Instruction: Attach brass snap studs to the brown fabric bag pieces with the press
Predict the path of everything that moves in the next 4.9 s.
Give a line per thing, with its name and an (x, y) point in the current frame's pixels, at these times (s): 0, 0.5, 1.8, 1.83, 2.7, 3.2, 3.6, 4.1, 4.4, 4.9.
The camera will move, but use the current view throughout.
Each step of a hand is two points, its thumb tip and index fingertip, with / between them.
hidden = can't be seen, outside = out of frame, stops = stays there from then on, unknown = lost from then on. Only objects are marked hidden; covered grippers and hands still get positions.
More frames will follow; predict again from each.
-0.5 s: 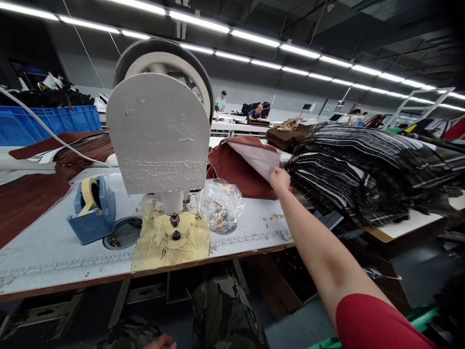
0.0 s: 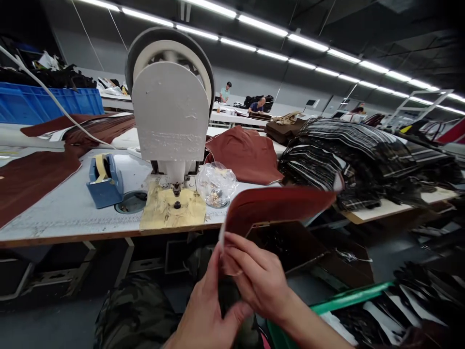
brown fabric bag piece: (272, 206) (207, 299) (192, 311) (190, 308) (165, 310) (165, 313) (170, 292) (172, 292) (170, 301) outside
brass snap stud: hidden hidden hidden hidden (180, 289) hidden hidden hidden hidden (174, 276)
right hand: (239, 262)/(226, 248) (192, 343)/(171, 316) (244, 186)/(245, 185) (246, 185)/(246, 184) (185, 290)/(183, 291) (183, 289)/(182, 283) (193, 305)/(186, 304) (196, 321)/(189, 323) (190, 281)/(185, 277) (178, 278)/(173, 265)

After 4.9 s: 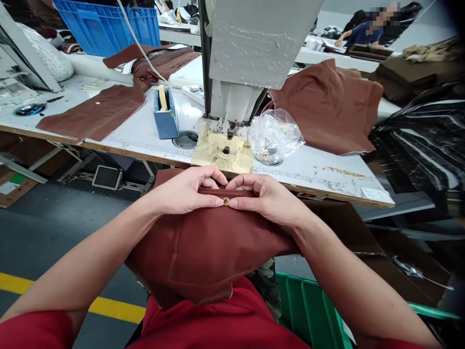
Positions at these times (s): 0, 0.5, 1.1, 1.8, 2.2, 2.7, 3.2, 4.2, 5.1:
brown fabric bag piece: (214, 242) (215, 249) (211, 251) (207, 252) (207, 251) (208, 248) (205, 247) (190, 226) (218, 201)
brass snap stud: (226, 202) (224, 205) (224, 207) (220, 209) (219, 209) (217, 208) (216, 207) hidden hidden
left hand: (225, 204)/(227, 189) (229, 199)/(228, 192) (226, 208)/(227, 191) (222, 211)/(223, 193) (219, 212)/(222, 195) (217, 212)/(221, 196) (216, 212)/(220, 195) (183, 182)/(187, 186) (218, 159)/(216, 168)
right hand: (231, 203)/(225, 194) (227, 215)/(227, 199) (226, 215)/(225, 200) (223, 214)/(223, 198) (223, 216)/(221, 200) (221, 214)/(219, 198) (218, 211)/(219, 198) (178, 206)/(194, 177) (229, 160)/(227, 166)

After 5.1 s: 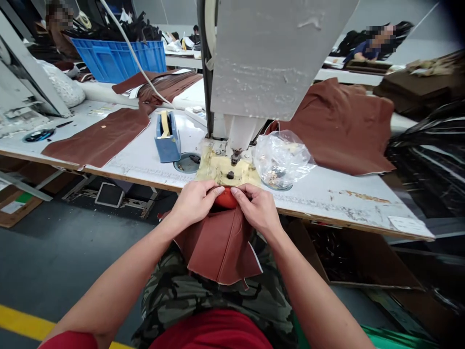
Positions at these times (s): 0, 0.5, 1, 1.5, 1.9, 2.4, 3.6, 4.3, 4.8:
brown fabric bag piece: (222, 238) (233, 210) (232, 211) (209, 257) (200, 243) hidden (178, 246) (171, 239) (131, 172)
brass snap stud: hidden hidden hidden hidden (172, 225) hidden (162, 225) hidden hidden
left hand: (222, 189)/(219, 197) (228, 167)/(228, 170) (228, 168)/(228, 172) (206, 212)/(209, 221) (172, 222)/(182, 229) unknown
right hand: (233, 189)/(231, 194) (239, 168)/(238, 175) (238, 169)/(236, 176) (205, 220)/(203, 222) (164, 141)/(169, 138) (164, 138)/(170, 142) (168, 166)/(172, 173) (169, 231)/(187, 240) (279, 161)/(277, 162)

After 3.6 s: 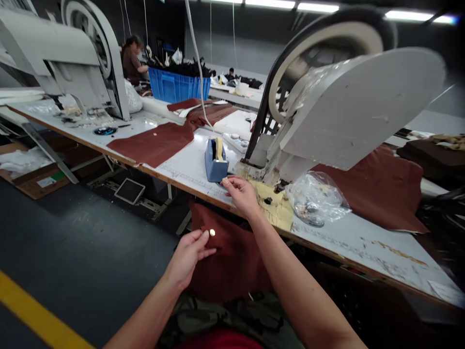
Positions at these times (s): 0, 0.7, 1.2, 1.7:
brown fabric bag piece: (227, 257) (219, 248) (196, 184) (176, 132)
left hand: (212, 232)/(216, 233) (221, 239)/(221, 249) unknown
right hand: (224, 182)/(222, 188) (219, 240)/(230, 253) (318, 199)/(314, 200) unknown

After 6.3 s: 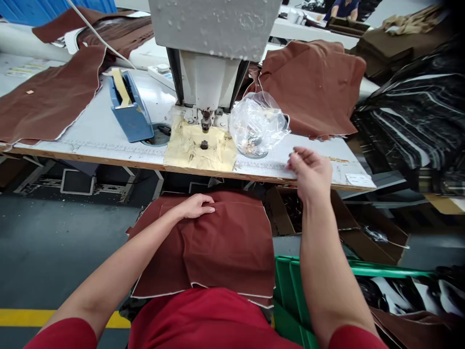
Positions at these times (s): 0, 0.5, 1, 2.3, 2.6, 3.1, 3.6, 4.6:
brown fabric bag piece: (211, 247) (207, 245) (206, 245) (207, 240) (213, 251) (203, 270) (202, 272) (198, 268)
brass snap stud: hidden (220, 226) (217, 230) hidden (220, 200) (205, 218) (203, 220) (196, 220)
left hand: (218, 210)/(215, 212) (217, 223)/(220, 226) (213, 226)/(218, 228) (215, 242)/(222, 239) (222, 206)/(227, 189) (208, 223)/(213, 201) (205, 225)/(211, 202) (196, 224)/(203, 204)
right hand: (290, 151)/(289, 149) (226, 230)/(221, 229) (221, 233)/(217, 232) (231, 239)/(226, 238) (225, 204)/(217, 193) (209, 221)/(204, 209) (207, 225)/(202, 209) (198, 224)/(194, 206)

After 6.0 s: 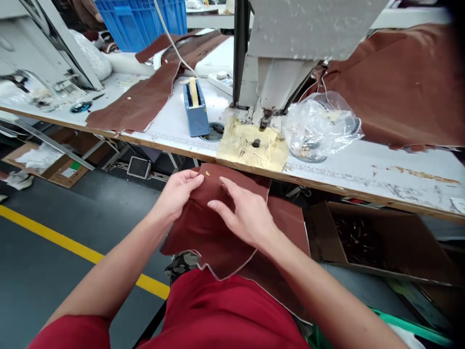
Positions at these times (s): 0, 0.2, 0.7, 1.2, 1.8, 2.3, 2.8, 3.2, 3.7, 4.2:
brown fabric bag piece: (229, 228) (234, 230) (245, 238) (257, 196) (255, 184) (237, 208) (225, 204) (210, 200) (214, 207) (212, 214)
brass snap stud: hidden hidden hidden hidden hidden hidden (208, 188) (201, 185) (202, 188) (198, 186)
small piece of masking tape: hidden hidden hidden hidden hidden hidden hidden hidden (194, 109) (199, 117)
left hand: (209, 178)/(204, 181) (212, 184)/(220, 186) (236, 189)/(237, 188) (257, 139)/(253, 146) (250, 140)/(251, 140) (239, 170)/(238, 185) (208, 187)/(202, 190) (200, 185)/(191, 193) (201, 188)/(193, 196) (195, 183)/(192, 193)
right hand: (213, 204)/(222, 177) (211, 204)/(232, 171) (252, 186)/(243, 181) (269, 138)/(265, 143) (266, 136)/(261, 142) (241, 179)/(235, 177) (196, 102)/(200, 107) (194, 100)/(196, 103) (192, 106)/(197, 113) (197, 127)/(201, 135)

